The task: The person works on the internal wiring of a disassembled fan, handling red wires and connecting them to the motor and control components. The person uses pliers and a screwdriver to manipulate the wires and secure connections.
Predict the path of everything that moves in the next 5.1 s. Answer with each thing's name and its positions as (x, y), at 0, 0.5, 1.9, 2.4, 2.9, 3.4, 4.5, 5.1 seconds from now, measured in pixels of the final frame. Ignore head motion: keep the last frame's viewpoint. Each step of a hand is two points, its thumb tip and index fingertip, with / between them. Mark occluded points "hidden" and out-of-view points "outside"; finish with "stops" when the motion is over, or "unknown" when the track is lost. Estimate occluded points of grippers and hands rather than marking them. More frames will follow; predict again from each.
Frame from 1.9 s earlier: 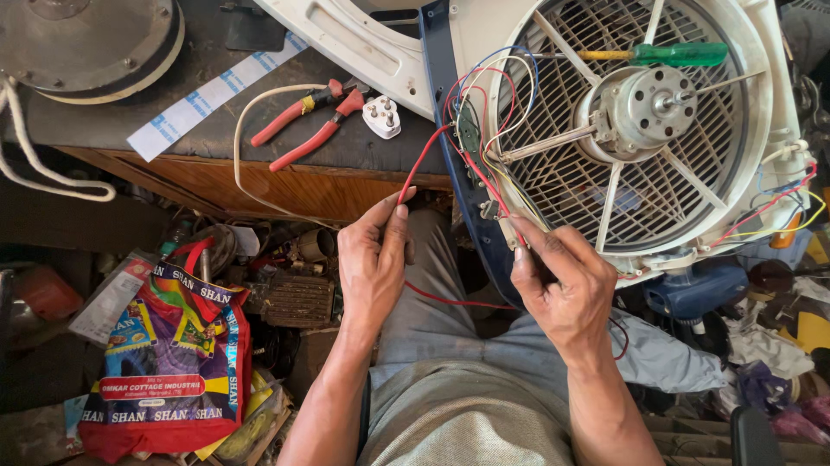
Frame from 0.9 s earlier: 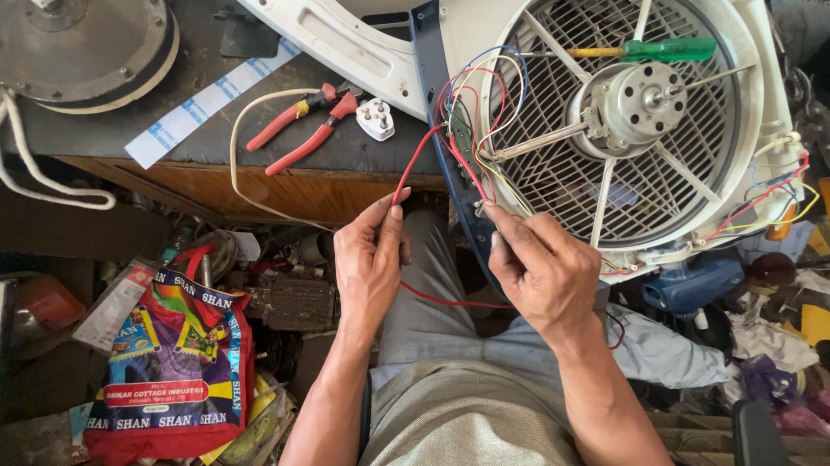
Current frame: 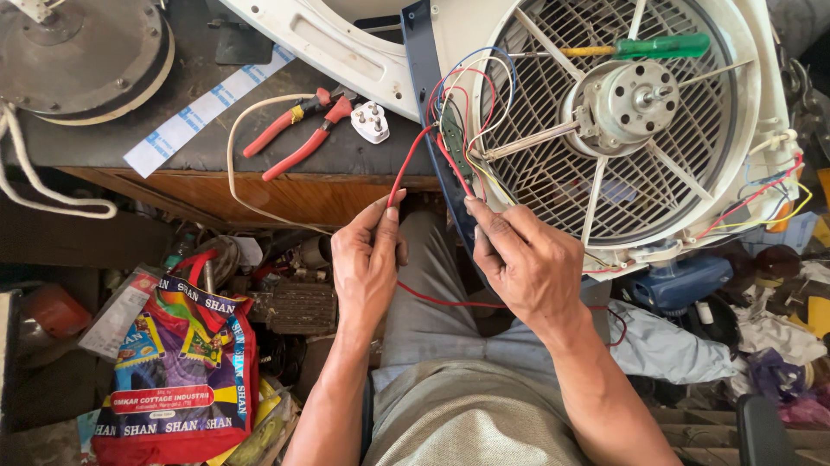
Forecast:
right hand: (485, 228)/(470, 196) (485, 228)/(472, 196) (493, 238)/(481, 206) (495, 237)/(483, 204) (497, 235)/(486, 200) stops

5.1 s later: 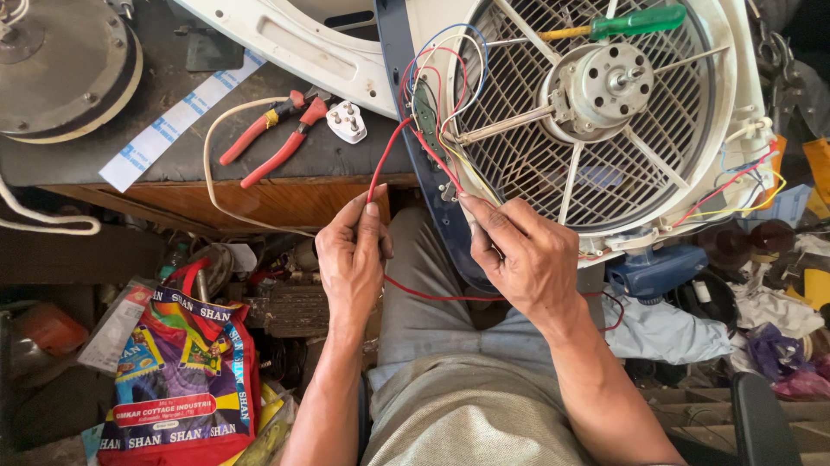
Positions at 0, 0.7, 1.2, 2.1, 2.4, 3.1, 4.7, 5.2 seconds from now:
red test lead wire with thick tip: (442, 166) (443, 166) (445, 162) (453, 157) (444, 145) (439, 139) stops
right hand: (481, 226)/(466, 189) (480, 225)/(467, 190) (481, 222)/(468, 193) (488, 218)/(476, 182) (479, 203)/(471, 169) (474, 193)/(466, 161) stops

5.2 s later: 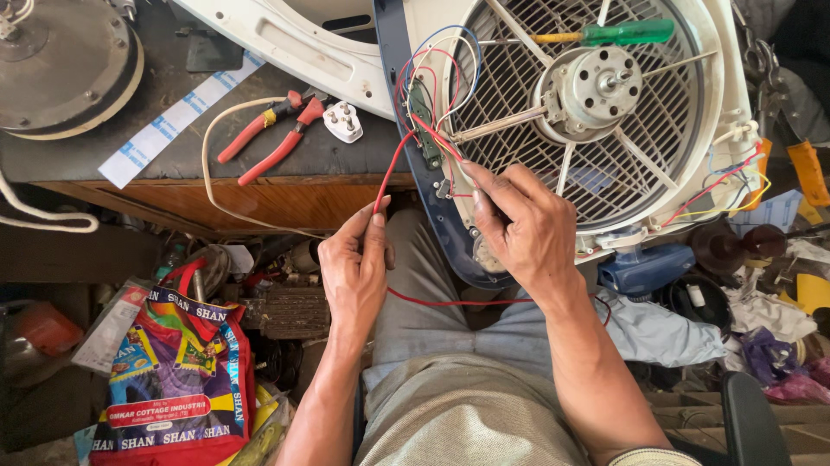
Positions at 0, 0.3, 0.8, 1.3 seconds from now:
red test lead wire: (386, 178) (387, 178) (371, 193) (359, 256)
red test lead wire with thick tip: (440, 140) (439, 140) (464, 172) (339, 276)
right hand: (477, 192)/(466, 164) (476, 194)/(464, 164) (500, 227)/(498, 200) (396, 336)/(395, 323)

